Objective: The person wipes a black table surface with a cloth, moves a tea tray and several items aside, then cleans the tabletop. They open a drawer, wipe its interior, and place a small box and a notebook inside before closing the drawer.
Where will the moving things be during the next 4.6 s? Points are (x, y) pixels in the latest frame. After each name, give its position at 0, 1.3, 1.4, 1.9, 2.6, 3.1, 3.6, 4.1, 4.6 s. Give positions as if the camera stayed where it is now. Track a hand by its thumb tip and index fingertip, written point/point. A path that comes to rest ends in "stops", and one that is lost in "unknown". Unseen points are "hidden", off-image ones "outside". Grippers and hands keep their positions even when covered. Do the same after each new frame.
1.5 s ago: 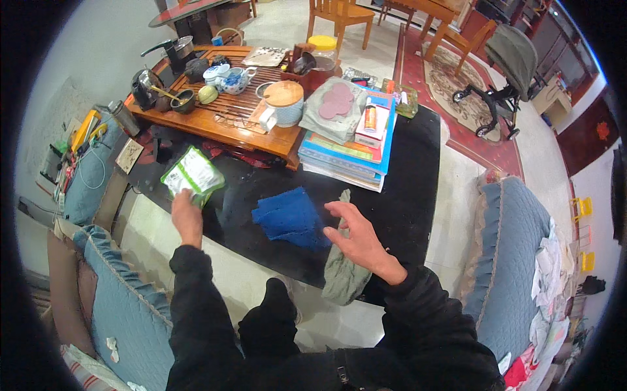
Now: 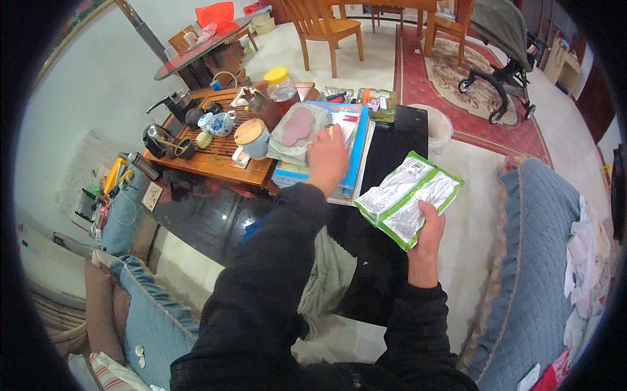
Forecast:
green and white plastic packet: (409, 198) (337, 151) (330, 145) (341, 141) (337, 150) stops
grey plastic bag bundled with a small box: (309, 133) (308, 114) (307, 114) (311, 122) (314, 130) (306, 132) stops
blue cloth: (252, 231) (252, 231) (252, 231) (252, 231) (252, 231) (252, 231) (277, 232) (235, 227) (238, 228)
pale green cloth: (328, 274) (328, 274) (328, 274) (328, 274) (328, 274) (328, 274) (340, 260) (392, 202) (376, 308)
left hand: (343, 146)/(336, 126) (301, 130)/(302, 105) (302, 127)/(301, 108) (317, 144)/(319, 118) (311, 135)/(306, 115) (236, 212)/(244, 216) (297, 251)/(290, 234) (238, 232)/(231, 227) (238, 232)/(232, 229)
right hand: (423, 203)/(421, 187) (349, 148)/(357, 139) (338, 143)/(347, 135) (339, 135)/(350, 130) (343, 158)/(347, 146) (390, 219)/(387, 232) (332, 306)/(325, 274) (376, 202)/(392, 182) (387, 312)/(368, 301)

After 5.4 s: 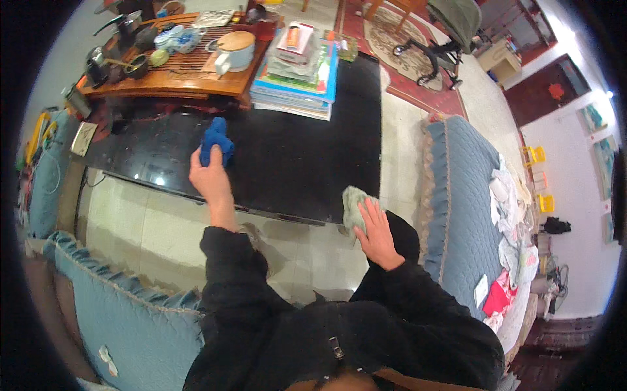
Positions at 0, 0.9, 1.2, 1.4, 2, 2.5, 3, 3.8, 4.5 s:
blue cloth: (217, 142) (176, 154) (217, 142) (253, 129) (296, 145) stops
pale green cloth: (360, 209) (247, 152) (287, 205) (355, 210) (353, 206) (235, 177) (220, 134) (218, 153) (186, 126)
left hand: (215, 145)/(206, 144) (173, 158)/(174, 154) (219, 147)/(212, 142) (261, 143)/(255, 130) (197, 153)/(204, 147) (157, 177)/(163, 169) (168, 176)/(176, 170) (205, 159)/(205, 150) (206, 131)/(200, 113)
right hand: (356, 229)/(360, 205) (222, 171)/(222, 145) (279, 236)/(263, 213) (347, 230)/(344, 204) (343, 224)/(346, 198) (213, 204)/(195, 194) (213, 139)/(212, 123) (215, 172)/(210, 143) (244, 199)/(240, 184)

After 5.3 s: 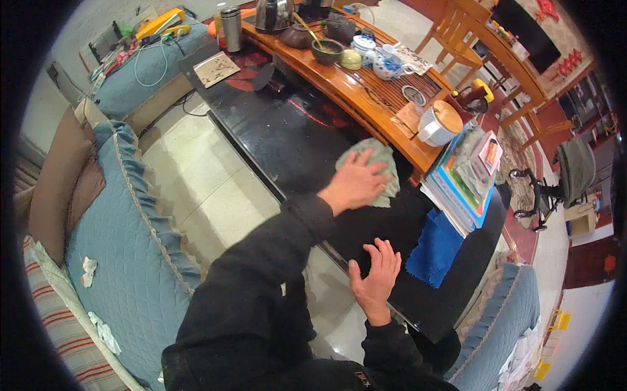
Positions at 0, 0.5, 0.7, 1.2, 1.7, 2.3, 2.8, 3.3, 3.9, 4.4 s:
pale green cloth: (367, 172) (278, 140) (321, 204) (300, 150) (234, 107) (285, 109) (313, 106) (358, 148) (391, 169) (355, 183)
left hand: (382, 188)/(387, 174) (296, 155)/(295, 135) (333, 230)/(342, 210) (321, 168)/(319, 146) (248, 109)/(240, 94) (308, 109)/(297, 92) (334, 113)/(328, 96) (378, 168)/(378, 148) (396, 182)/(404, 169) (355, 206)/(361, 186)
right hand: (354, 264)/(368, 248) (355, 260)/(369, 245) (354, 259)/(369, 243) (349, 244)/(364, 230) (314, 232)/(327, 212) (308, 235)/(324, 212) (307, 241)/(323, 213) (314, 246)/(322, 220) (348, 255)/(348, 244) (351, 241)/(349, 238)

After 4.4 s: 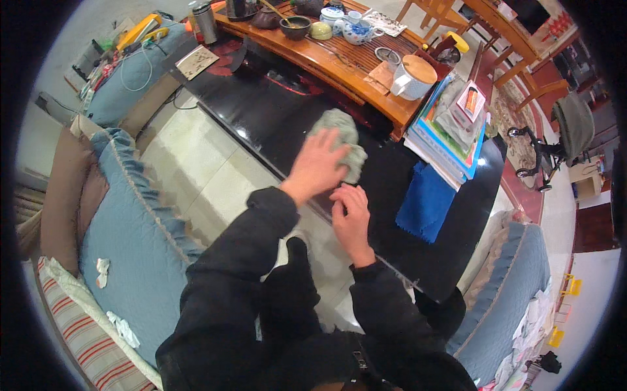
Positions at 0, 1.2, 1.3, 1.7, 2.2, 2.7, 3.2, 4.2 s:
pale green cloth: (338, 145) (350, 211) (326, 193) (328, 168) (334, 128) (343, 154) (232, 106) (342, 128)
left hand: (341, 167)/(344, 147) (344, 220)/(350, 213) (325, 198)/(328, 192) (343, 182)/(349, 164) (360, 139)/(356, 121) (351, 182)/(366, 163) (249, 112)/(245, 95) (305, 135)/(313, 130)
right hand: (339, 201)/(337, 197) (417, 304)/(414, 302) (413, 299)/(409, 297) (369, 251)/(366, 250) (338, 237)/(338, 226) (355, 214)/(363, 204) (365, 204)/(374, 196) (317, 134)/(340, 112)

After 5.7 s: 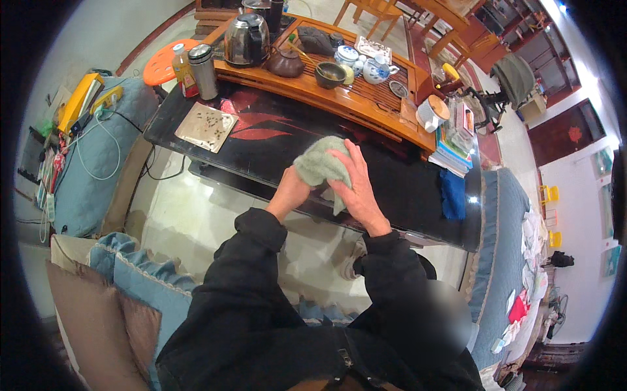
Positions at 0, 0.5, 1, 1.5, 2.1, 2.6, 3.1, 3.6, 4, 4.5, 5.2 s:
pale green cloth: (325, 167) (394, 166) (360, 196) (389, 187) (347, 199) (341, 206) (348, 211) (329, 203) (352, 233) (335, 217) (330, 208)
black phone stand with round base: hidden (340, 178) (365, 172) (338, 174) (325, 164) (349, 163) (355, 158) (333, 159) (328, 159) (330, 163) (341, 156)
left hand: (318, 171)/(322, 161) (323, 186)/(330, 188) (348, 185)/(352, 171) (324, 163)/(341, 165) (295, 145)/(327, 147) (331, 185)/(339, 159) (347, 200)/(344, 168) (328, 167)/(322, 144) (322, 148)/(317, 146) (318, 145)/(320, 149) (326, 158)/(328, 151)
right hand: (335, 179)/(339, 149) (408, 152)/(398, 153) (374, 181)/(364, 172) (392, 181)/(392, 176) (360, 210)/(354, 195) (346, 178)/(353, 172) (362, 167)/(360, 171) (341, 190)/(347, 175) (361, 207)/(358, 209) (340, 194)/(351, 176) (345, 180)/(343, 178)

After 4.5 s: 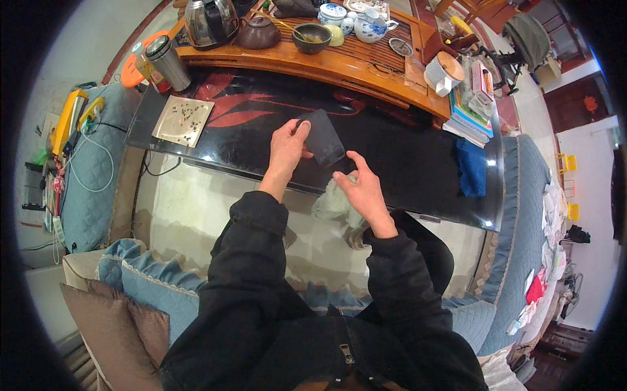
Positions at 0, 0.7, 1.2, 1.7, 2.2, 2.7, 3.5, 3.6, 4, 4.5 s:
pale green cloth: (335, 202) (328, 193) (332, 189) (346, 199) (326, 199) (326, 200) (336, 195) (339, 196) (380, 180) (426, 139)
black phone stand with round base: (324, 140) (335, 132) (328, 140) (323, 145) (322, 142) (330, 146) (350, 150) (351, 152) (311, 121) (328, 114)
left hand: (307, 121)/(312, 125) (316, 137)/(318, 127) (312, 140)/(316, 133) (311, 138)/(315, 125) (310, 126)/(312, 132) (319, 136)/(314, 128) (340, 173)/(342, 143) (341, 176)/(342, 143) (303, 116)/(292, 108) (317, 104)/(303, 94)
right hand: (338, 175)/(351, 153) (342, 160)/(341, 156) (350, 173)/(354, 152) (336, 194)/(343, 165) (336, 184)/(342, 159) (333, 172)/(345, 167) (346, 167)/(352, 150) (347, 168)/(355, 149) (415, 169)/(398, 161) (422, 160)/(428, 142)

